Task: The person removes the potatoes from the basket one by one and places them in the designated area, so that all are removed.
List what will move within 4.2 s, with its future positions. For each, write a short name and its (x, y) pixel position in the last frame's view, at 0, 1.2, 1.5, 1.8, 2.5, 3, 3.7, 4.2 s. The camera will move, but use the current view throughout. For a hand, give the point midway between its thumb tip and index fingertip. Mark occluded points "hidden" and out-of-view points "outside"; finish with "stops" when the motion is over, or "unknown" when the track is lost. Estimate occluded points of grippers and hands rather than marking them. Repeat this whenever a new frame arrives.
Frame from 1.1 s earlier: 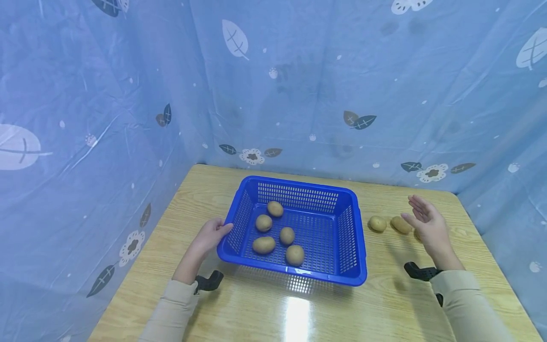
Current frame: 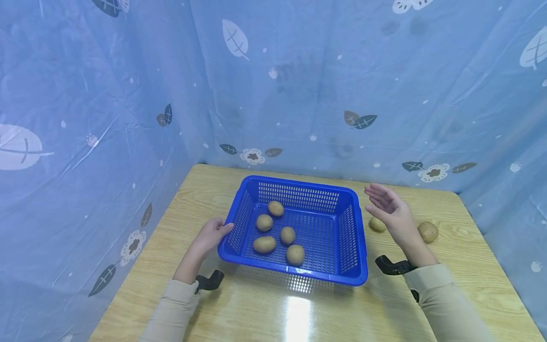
right hand: (372, 196) (308, 212) (302, 213) (297, 215) (298, 233) (302, 243) (302, 250) (299, 252)

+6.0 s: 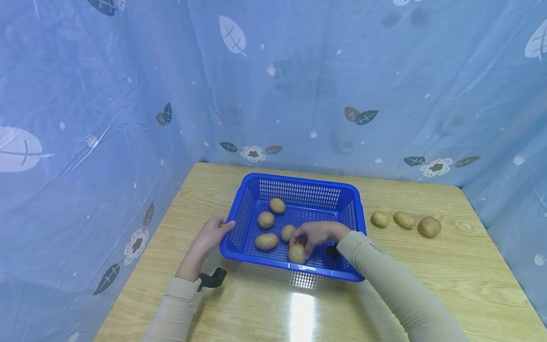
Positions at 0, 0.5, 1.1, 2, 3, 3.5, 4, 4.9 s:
large yellow-brown potato: (297, 253) (297, 251) (297, 241) (310, 226) (337, 210) (361, 204) (383, 208) (427, 217)
right hand: (300, 255) (300, 252) (300, 242) (312, 226) (341, 210) (366, 204) (390, 207) (434, 216)

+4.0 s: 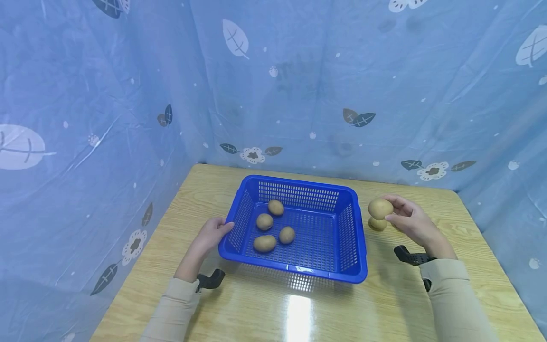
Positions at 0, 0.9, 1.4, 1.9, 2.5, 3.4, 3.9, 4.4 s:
large yellow-brown potato: (380, 209) (422, 219) (439, 226) (453, 232) (452, 237) stops
right hand: (387, 208) (431, 218) unknown

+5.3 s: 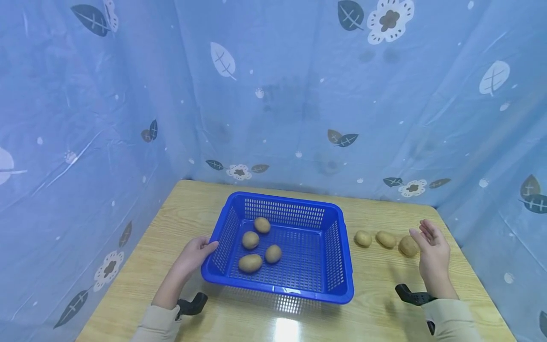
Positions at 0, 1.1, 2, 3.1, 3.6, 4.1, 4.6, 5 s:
right hand: (423, 224) (362, 218) (321, 209) (288, 199) (280, 213) (273, 233) (271, 247) (271, 252)

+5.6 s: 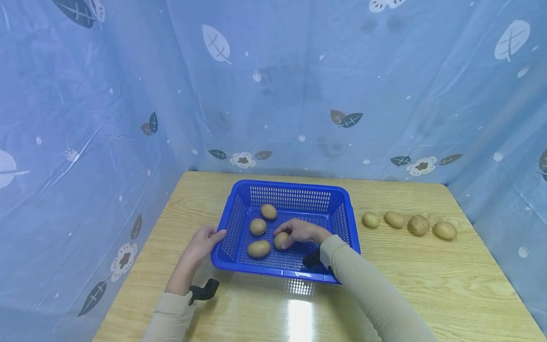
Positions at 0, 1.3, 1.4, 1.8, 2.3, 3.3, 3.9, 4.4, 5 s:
small brown potato: (282, 240) (282, 224) (283, 222) (288, 212) (294, 203) (310, 193) (322, 192) (339, 191) (364, 196)
right hand: (279, 243) (279, 225) (279, 222) (284, 211) (292, 202) (310, 191) (322, 188) (340, 188) (366, 192)

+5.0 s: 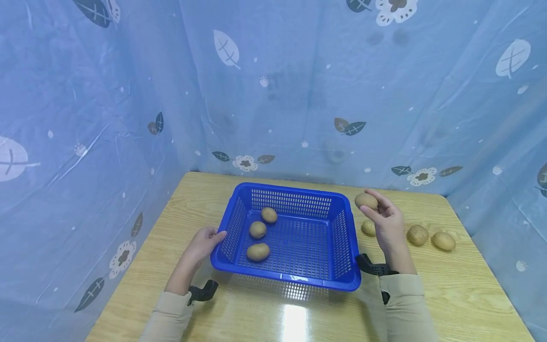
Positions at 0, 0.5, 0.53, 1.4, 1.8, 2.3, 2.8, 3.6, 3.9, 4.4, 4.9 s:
small brown potato: (366, 202) (380, 217) (381, 218) (377, 240) (375, 246) stops
right hand: (368, 198) (382, 212) (382, 214) (380, 236) (377, 241) (374, 243) (374, 243) (379, 241) (383, 237) (385, 230) (382, 224)

